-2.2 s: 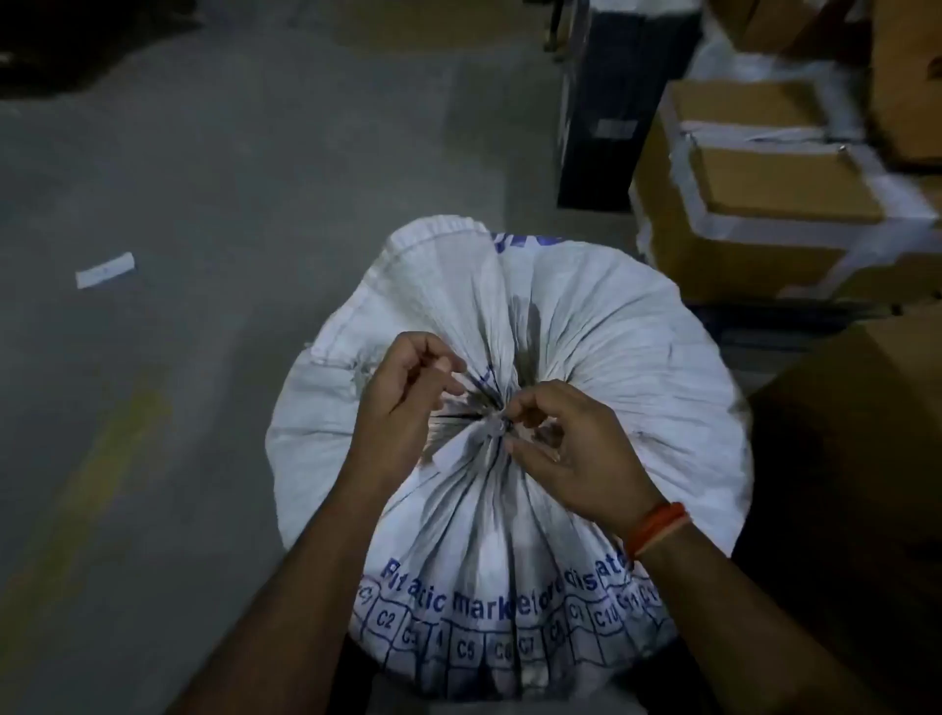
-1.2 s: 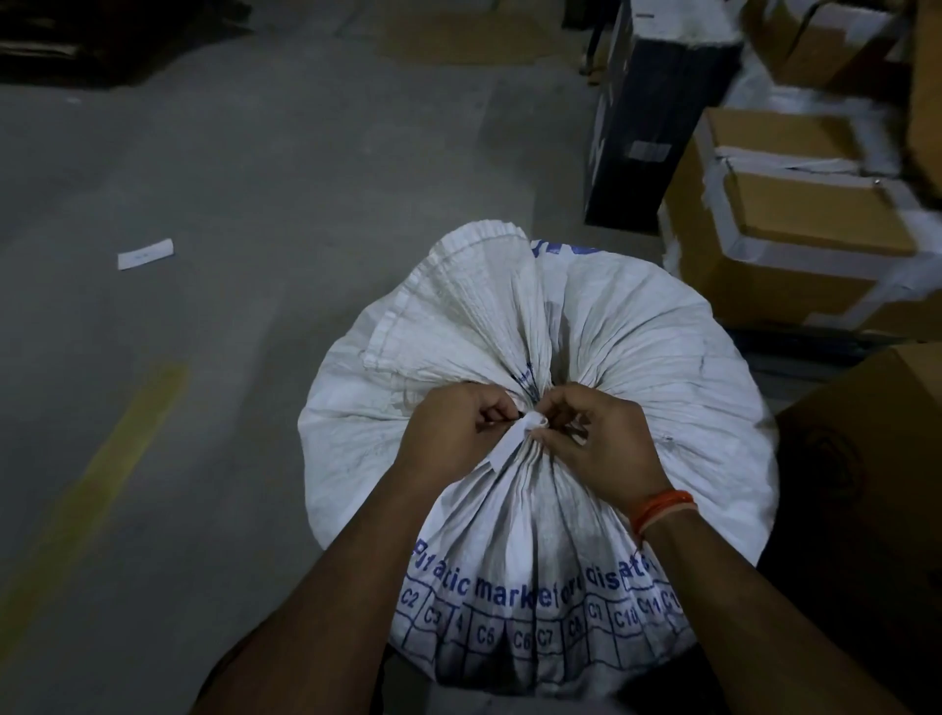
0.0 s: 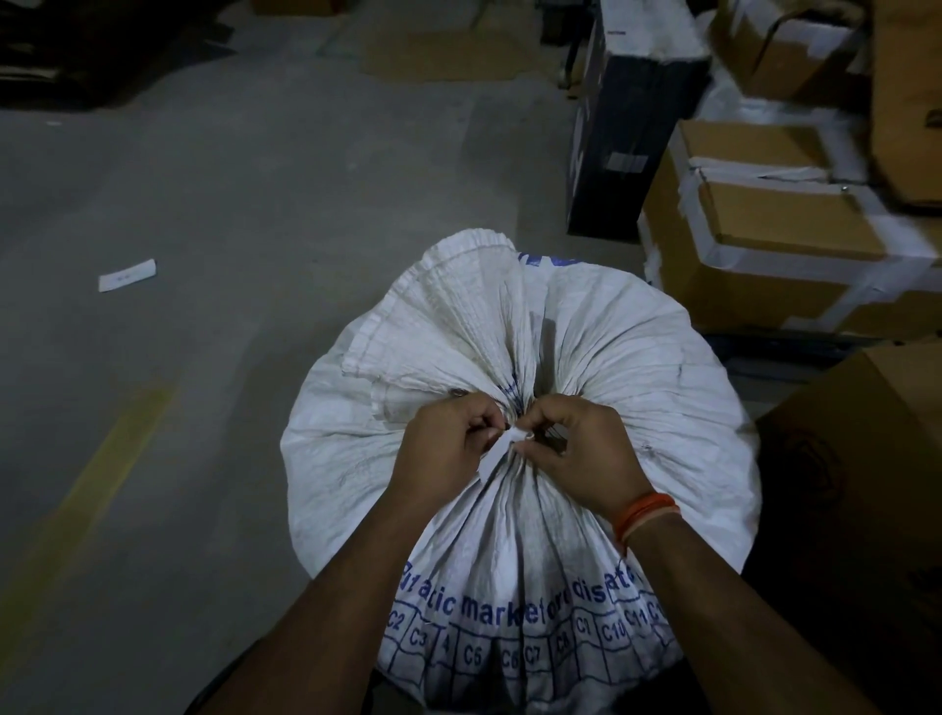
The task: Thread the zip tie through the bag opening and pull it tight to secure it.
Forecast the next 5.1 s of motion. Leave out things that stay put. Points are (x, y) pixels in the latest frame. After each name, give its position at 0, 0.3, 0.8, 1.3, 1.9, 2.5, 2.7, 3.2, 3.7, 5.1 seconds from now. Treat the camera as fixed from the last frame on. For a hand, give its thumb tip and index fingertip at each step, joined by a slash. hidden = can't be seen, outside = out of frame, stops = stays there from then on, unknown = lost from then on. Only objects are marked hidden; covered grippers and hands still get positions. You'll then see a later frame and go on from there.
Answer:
left hand: (483, 432)/(500, 431) (487, 434)/(501, 434) (496, 442)/(509, 442) (506, 441)/(517, 441) (498, 435)/(502, 436) (508, 435)/(513, 434) (507, 435)/(512, 431) (511, 435)/(517, 433) (511, 436)/(514, 438) (507, 429)/(507, 425)

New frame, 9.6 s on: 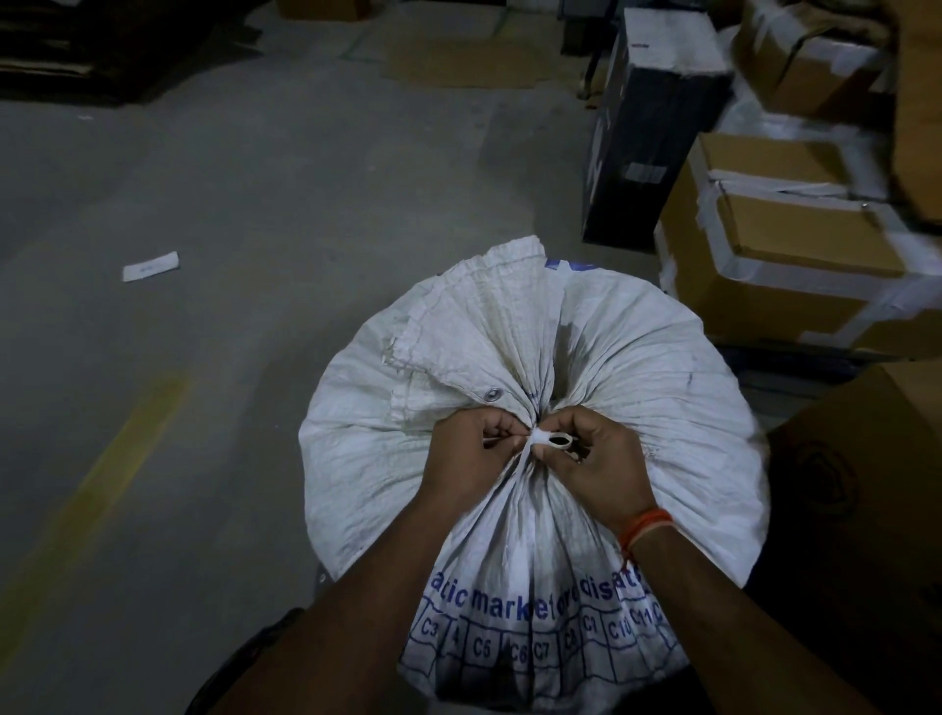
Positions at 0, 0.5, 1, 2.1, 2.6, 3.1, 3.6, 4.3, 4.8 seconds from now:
right hand: (537, 449)/(541, 435) (538, 447)/(541, 434) (536, 447)/(541, 435) (537, 448)/(542, 435) (537, 448)/(542, 436) (536, 445)/(541, 433) (549, 444)/(554, 442) (586, 455)/(620, 472) (555, 446)/(557, 445)

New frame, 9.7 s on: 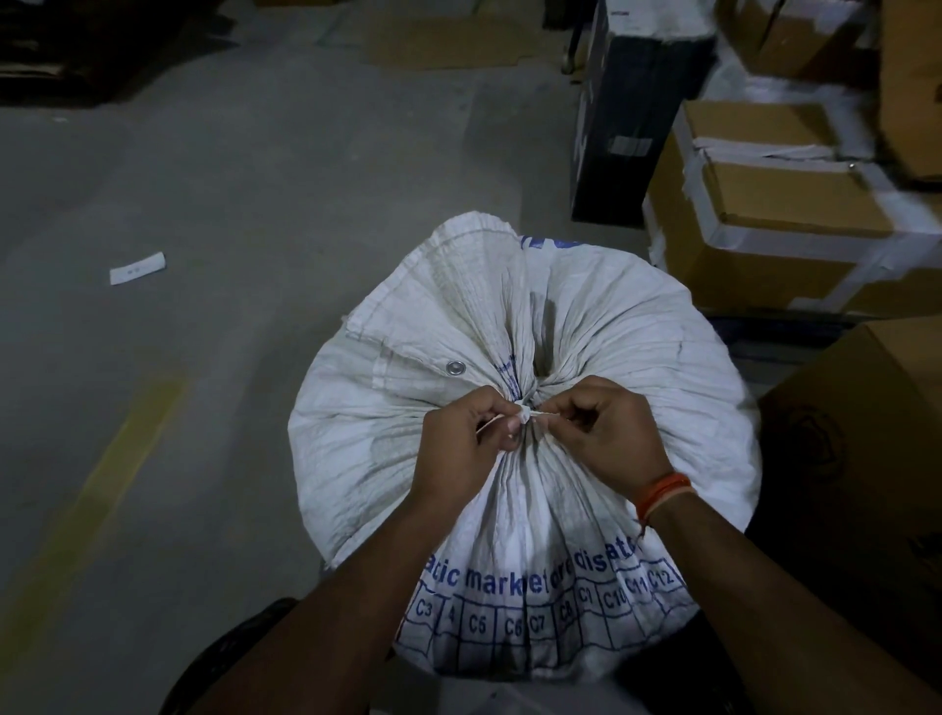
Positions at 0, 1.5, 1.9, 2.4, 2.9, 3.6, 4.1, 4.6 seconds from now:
right hand: (542, 418)/(545, 411) (538, 421)/(541, 418) (549, 418)/(553, 415) (542, 423)/(546, 421) (552, 424)/(553, 419) (539, 424)/(542, 421) (543, 423)/(550, 423) (555, 427)/(560, 424)

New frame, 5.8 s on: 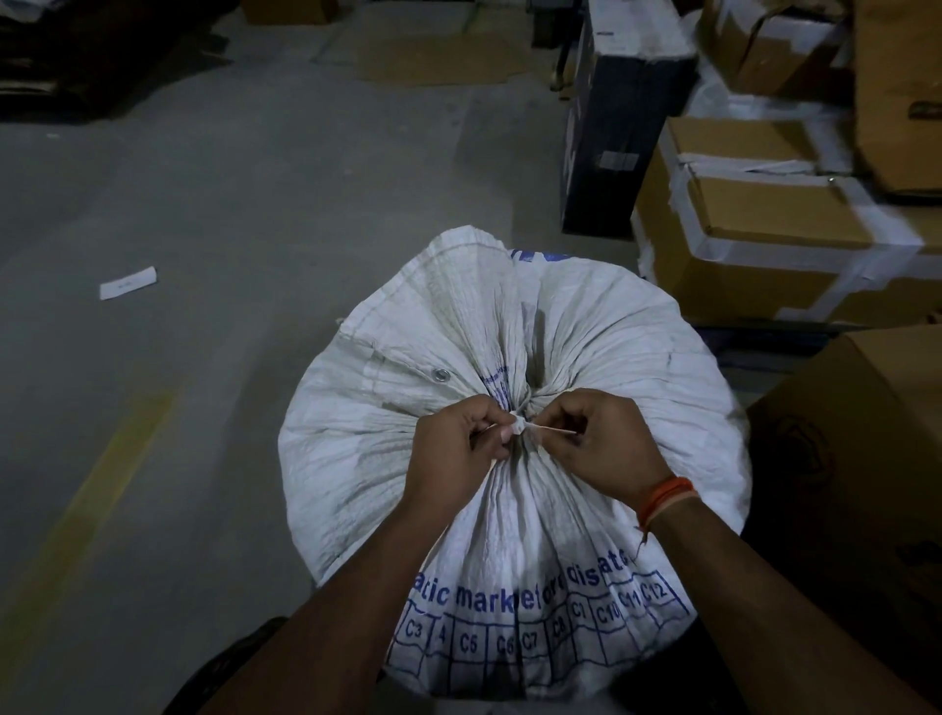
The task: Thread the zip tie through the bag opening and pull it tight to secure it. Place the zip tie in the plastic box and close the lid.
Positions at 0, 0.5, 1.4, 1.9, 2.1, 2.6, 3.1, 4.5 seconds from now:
white plastic zip tie: (521, 425) (515, 424) (529, 429) (582, 463) (636, 465) (727, 477) (795, 405) outside
left hand: (504, 427)/(507, 429) (504, 428)/(498, 407) (495, 443)/(504, 442) (527, 457)/(542, 428) (588, 443)/(611, 410) (602, 433)/(633, 436) (688, 439)/(734, 428) outside
right hand: (539, 435)/(542, 432) (530, 431)/(534, 432) (537, 431)/(544, 420) (623, 483)/(628, 483) (671, 512)/(678, 516) (851, 550)/(858, 561) outside outside

